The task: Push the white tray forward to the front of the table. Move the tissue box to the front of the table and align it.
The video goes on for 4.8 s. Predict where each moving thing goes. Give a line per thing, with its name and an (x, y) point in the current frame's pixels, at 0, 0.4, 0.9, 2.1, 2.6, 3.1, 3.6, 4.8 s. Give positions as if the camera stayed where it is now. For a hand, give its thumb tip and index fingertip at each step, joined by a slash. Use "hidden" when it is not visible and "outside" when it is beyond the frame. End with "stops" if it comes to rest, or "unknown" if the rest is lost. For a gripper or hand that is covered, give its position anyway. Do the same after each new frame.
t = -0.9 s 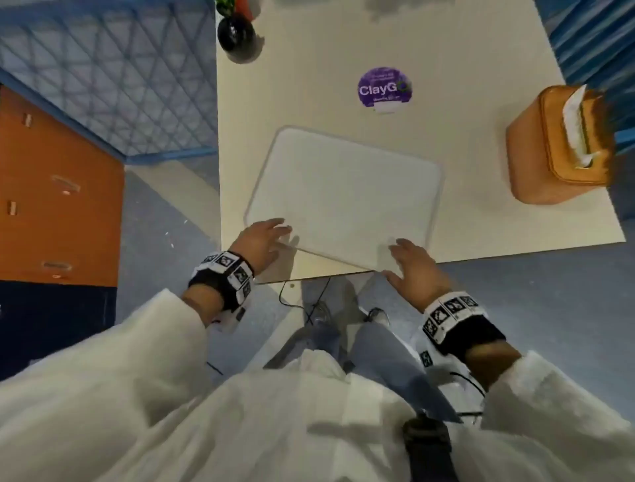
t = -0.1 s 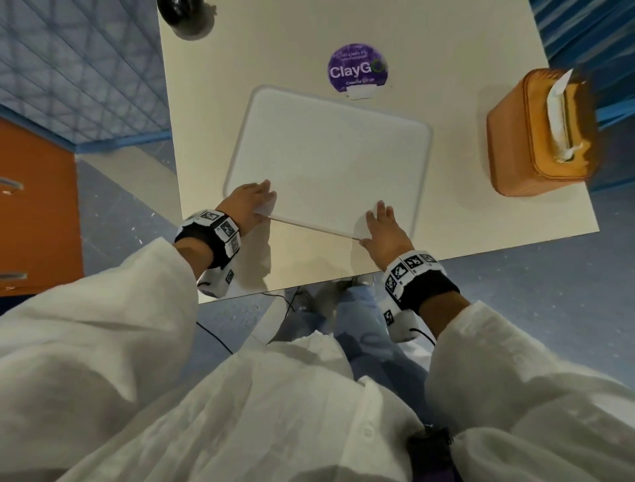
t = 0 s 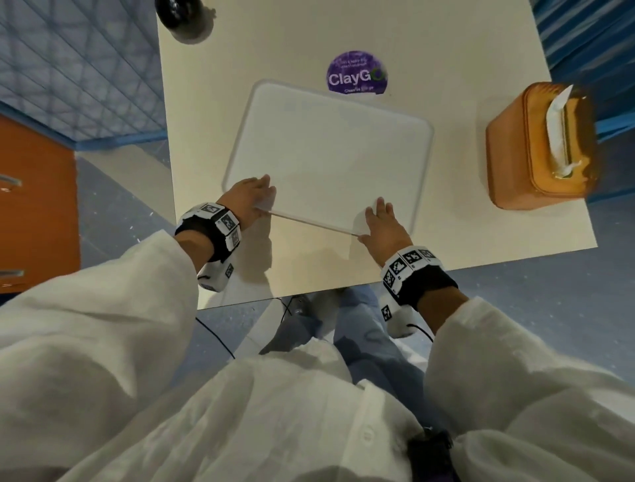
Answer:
white rectangular tray: (330, 158) (342, 101) (345, 45) outside outside outside outside outside
orange tissue box: (543, 147) (543, 147) (543, 147) (543, 147) (543, 147) (543, 147) (543, 147) (522, 69)
left hand: (262, 207)/(270, 183) (266, 162)/(278, 137) (276, 99)/(282, 76) (290, 37)/(281, 28) (283, 36)/(274, 29) (287, 43)/(286, 41) (412, 124)/(412, 115) (517, 112)/(491, 109)
right hand: (363, 234)/(372, 206) (372, 176)/(379, 149) (373, 121)/(380, 98) (385, 54)/(381, 36) (381, 42)/(378, 21) (378, 35)/(380, 10) (505, 70)/(497, 60) outside/(574, 4)

